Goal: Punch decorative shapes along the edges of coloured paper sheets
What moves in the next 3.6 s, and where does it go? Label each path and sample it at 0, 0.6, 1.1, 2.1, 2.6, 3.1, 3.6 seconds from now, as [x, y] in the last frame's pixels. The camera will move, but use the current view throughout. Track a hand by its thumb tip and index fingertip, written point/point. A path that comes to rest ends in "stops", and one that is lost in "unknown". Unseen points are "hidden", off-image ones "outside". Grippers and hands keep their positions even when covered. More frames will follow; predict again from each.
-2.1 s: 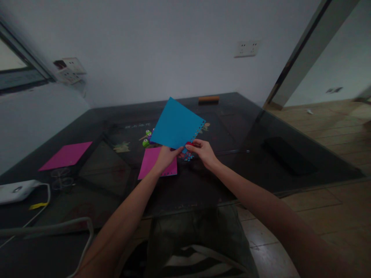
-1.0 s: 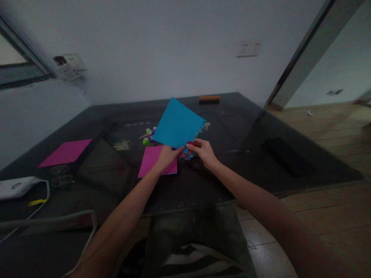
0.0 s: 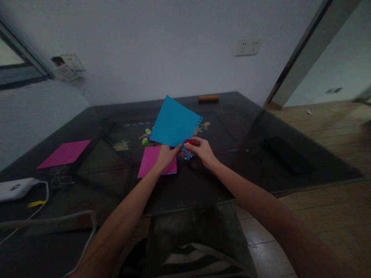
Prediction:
blue paper sheet: [174, 123] [169, 120] [168, 119] [168, 119] [168, 119] [168, 119] [165, 117]
red craft punch: [188, 143] [189, 141] [192, 141] [192, 146] [191, 147] [194, 138] [217, 119]
left hand: [182, 145]/[182, 144] [179, 142]/[178, 142] [177, 141]/[177, 142] [177, 141]/[177, 142] [177, 141]/[176, 142] [173, 139]/[172, 145] [168, 136]/[168, 140]
right hand: [185, 145]/[187, 142] [187, 142]/[187, 140] [194, 133]/[187, 141] [191, 137]/[187, 150] [190, 138]/[186, 150] [191, 141]/[190, 136] [214, 117]/[216, 116]

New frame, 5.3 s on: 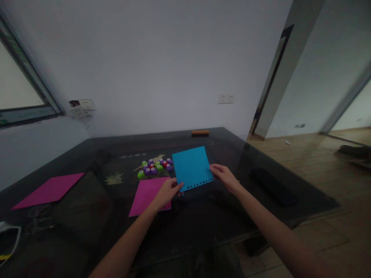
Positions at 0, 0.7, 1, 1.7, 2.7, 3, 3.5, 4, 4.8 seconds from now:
blue paper sheet: [192, 168] [198, 174] [203, 177] [216, 183] stops
right hand: [210, 168]/[207, 168] [212, 172]/[212, 169] [214, 169]/[214, 169] [223, 175]/[224, 173] [223, 177]/[222, 171] [223, 177]/[221, 171] [223, 177]/[222, 171] [223, 177]/[222, 171] [220, 170]/[221, 166]

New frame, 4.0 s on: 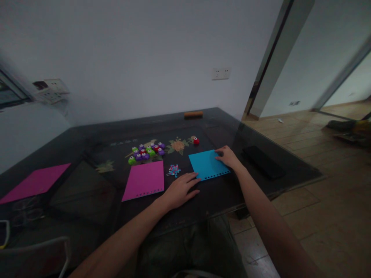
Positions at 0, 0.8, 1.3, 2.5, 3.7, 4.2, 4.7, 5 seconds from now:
pink paper sheet with punched edge: [144, 180] [144, 180] [144, 180] [144, 180] [144, 174] [152, 160] [173, 146] [177, 146]
left hand: [198, 192]/[203, 181] [191, 181]/[197, 176] [133, 165]/[137, 163] [140, 176]/[141, 165] [133, 163]/[132, 161] [144, 165]/[145, 171] [161, 153]/[160, 161] [166, 158]/[165, 166]
right hand: [216, 157]/[215, 151] [213, 150]/[214, 146] [162, 167]/[162, 159] [155, 172]/[156, 161] [157, 159]/[158, 158] [165, 146]/[167, 145] [181, 153]/[182, 153] [186, 152]/[185, 152]

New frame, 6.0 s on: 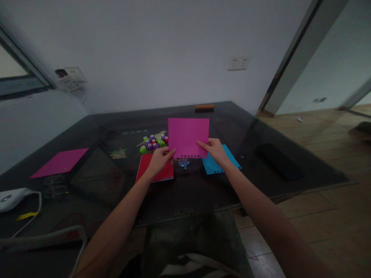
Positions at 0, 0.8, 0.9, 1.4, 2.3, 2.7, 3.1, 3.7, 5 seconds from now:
pink paper sheet with punched edge: [188, 138] [191, 140] [191, 140] [194, 137] [195, 135] [195, 135] [199, 132] stops
purple craft punch: [155, 146] [155, 146] [155, 146] hidden hidden [157, 140] [166, 139] [179, 150] [181, 150]
left hand: [176, 150]/[175, 156] [179, 152]/[178, 157] [179, 152]/[179, 157] [160, 144]/[162, 146] [158, 147]/[153, 143] [162, 142]/[157, 138] [171, 141]/[168, 135] [179, 148]/[180, 145] [185, 152]/[182, 147]
right hand: [198, 142]/[196, 144] [196, 151]/[195, 146] [196, 151]/[195, 146] [198, 147]/[198, 143] [199, 146]/[199, 141] [199, 146]/[199, 141] [201, 143]/[202, 139] stops

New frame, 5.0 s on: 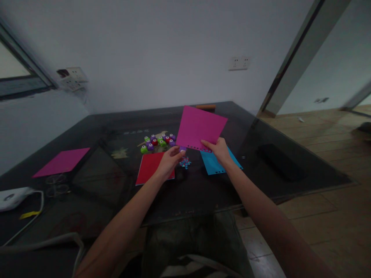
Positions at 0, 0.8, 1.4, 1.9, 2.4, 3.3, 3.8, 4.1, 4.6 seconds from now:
pink paper sheet with punched edge: [201, 130] [199, 132] [196, 134] stops

